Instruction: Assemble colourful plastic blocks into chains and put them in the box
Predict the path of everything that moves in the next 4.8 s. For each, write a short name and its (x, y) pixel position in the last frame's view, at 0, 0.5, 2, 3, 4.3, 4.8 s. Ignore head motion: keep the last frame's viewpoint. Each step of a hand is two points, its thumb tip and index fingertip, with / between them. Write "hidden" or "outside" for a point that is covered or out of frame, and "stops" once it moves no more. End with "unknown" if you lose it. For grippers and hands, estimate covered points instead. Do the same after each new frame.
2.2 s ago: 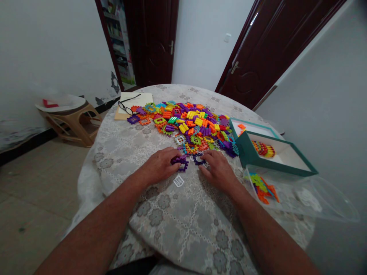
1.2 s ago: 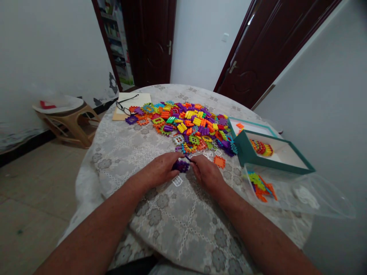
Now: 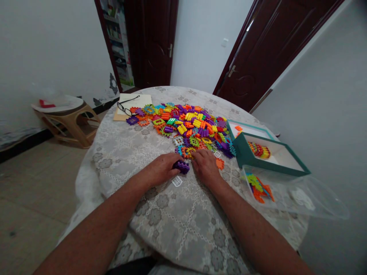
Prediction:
stack of purple and yellow blocks: (182, 166) (181, 165) (181, 165) (182, 164) (272, 151) (271, 151)
yellow toothed frame block: (188, 153) (190, 157) (183, 161) hidden hidden hidden
left hand: (178, 171)/(184, 165) (178, 172)/(184, 163) (177, 171)/(183, 163) (176, 171)/(184, 160) (179, 165)/(180, 158) (179, 166)/(180, 160)
right hand: (193, 160)/(190, 155) (197, 160)/(195, 158) (197, 158)/(195, 156) (183, 172)/(181, 161) (268, 147)/(272, 149) (267, 146)/(270, 148)

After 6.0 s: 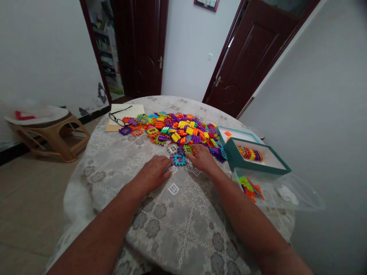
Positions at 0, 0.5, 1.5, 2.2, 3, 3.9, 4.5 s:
stack of yellow, green and red blocks: (189, 150) (185, 160) (192, 159) (183, 166) (181, 162) (177, 160) (182, 167)
light blue toothed frame block: (179, 160) (178, 172) (180, 175) stops
left hand: (170, 172)/(174, 164) (171, 173)/(175, 166) (178, 169)/(182, 159) (180, 170)/(179, 171) (179, 168)/(180, 167) (176, 162)/(174, 164) (178, 170)/(183, 168)
right hand: (188, 154)/(191, 146) (187, 168)/(186, 168) (195, 163)/(191, 162) (187, 172)/(183, 165) (189, 173)/(184, 176) (189, 180)/(187, 172) (189, 173)/(188, 176)

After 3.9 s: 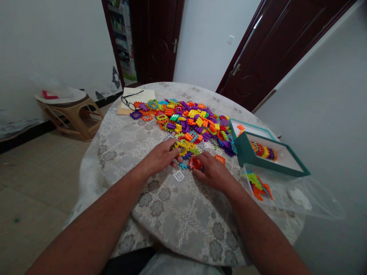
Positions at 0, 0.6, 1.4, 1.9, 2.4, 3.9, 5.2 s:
stack of yellow, green and red blocks: (184, 147) (189, 156) (177, 142) (183, 152) (186, 154) (286, 152) (282, 153)
light blue toothed frame block: (184, 165) (184, 165) (184, 165) (184, 165) (184, 165) (184, 165) (189, 158)
left hand: (184, 150)/(181, 152) (185, 157)/(190, 157) (175, 143)/(174, 144) (179, 153)/(181, 155) (182, 156)/(185, 155) (188, 162)/(187, 159) (185, 165)/(186, 160)
right hand: (195, 169)/(194, 161) (196, 162)/(194, 165) (188, 162)/(185, 156) (204, 150)/(202, 148) (193, 162)/(189, 153) (284, 148)/(287, 147) (204, 166)/(201, 162)

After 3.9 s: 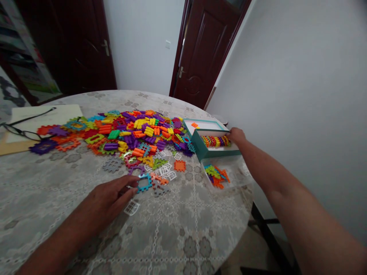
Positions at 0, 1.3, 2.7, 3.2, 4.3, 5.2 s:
stack of yellow, green and red blocks: (231, 138) (225, 143) stops
light blue toothed frame block: (144, 182) (145, 180) (113, 177) (120, 175) (132, 179) (131, 189)
orange square block: (180, 165) (180, 165) (180, 165) (180, 165) (179, 168) (129, 187)
small orange and grey pieces: (160, 183) (157, 180) (161, 178) (214, 165) hidden hidden
left hand: (138, 190)/(140, 183) (139, 192)/(140, 184) (99, 187)/(120, 167) (108, 183)/(124, 167) (121, 184)/(132, 175) (122, 194)/(130, 188)
right hand: (228, 136)/(231, 134) (163, 182)/(159, 179) (162, 184)/(159, 176) (214, 170)/(213, 165) (180, 172)/(180, 168) (133, 194)/(127, 196)

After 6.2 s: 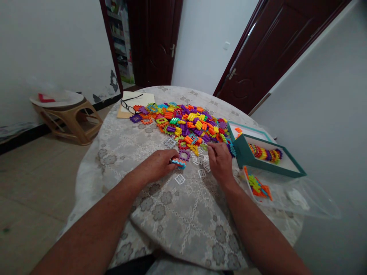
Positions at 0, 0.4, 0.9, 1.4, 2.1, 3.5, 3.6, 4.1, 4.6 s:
light blue toothed frame block: (179, 164) (178, 163) (176, 159) (171, 152) (172, 156) (178, 161) stops
lime green flat block: (199, 152) (197, 152) (198, 155) (262, 159) (268, 192) hidden hidden hidden hidden
grey toothed frame block: hidden hidden hidden hidden (192, 137) (193, 138) (193, 137) (197, 138) (178, 156)
left hand: (175, 165)/(179, 163) (175, 165)/(179, 161) (176, 161)/(173, 163) (170, 155)/(168, 154) (169, 157)/(169, 157) (174, 162)/(177, 160) (174, 163)/(177, 160) (173, 163)/(176, 160) (171, 163)/(178, 157)
right hand: (209, 148)/(206, 146) (201, 152)/(200, 154) (207, 148)/(206, 156) (268, 158)/(270, 166) (191, 163)/(189, 155) (195, 142)/(194, 136) (196, 140)/(195, 133) (199, 139)/(199, 136) (185, 158)/(181, 156)

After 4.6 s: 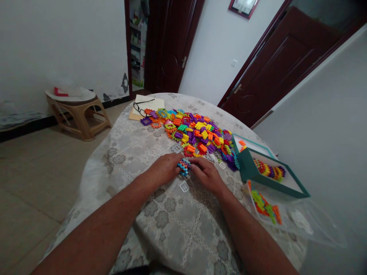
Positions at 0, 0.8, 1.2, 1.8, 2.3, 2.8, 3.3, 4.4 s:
light blue toothed frame block: (184, 169) (184, 167) (184, 167) (180, 169) (174, 162) (177, 163) (184, 165) (258, 160)
red toothed frame block: (190, 153) (194, 154) (192, 160) (182, 163) hidden hidden hidden hidden
left hand: (178, 169)/(184, 163) (178, 169)/(181, 165) (179, 169)/(182, 165) (175, 171)/(178, 167) (170, 165)/(173, 160) (172, 165)/(174, 160) (177, 169)/(184, 159) (187, 170)/(188, 164)
right hand: (192, 166)/(188, 163) (196, 157)/(196, 159) (196, 161)/(196, 167) (189, 160)/(185, 159) (179, 156)/(174, 149) (185, 153)/(183, 156) (183, 169)/(183, 162) (254, 166)/(258, 169)

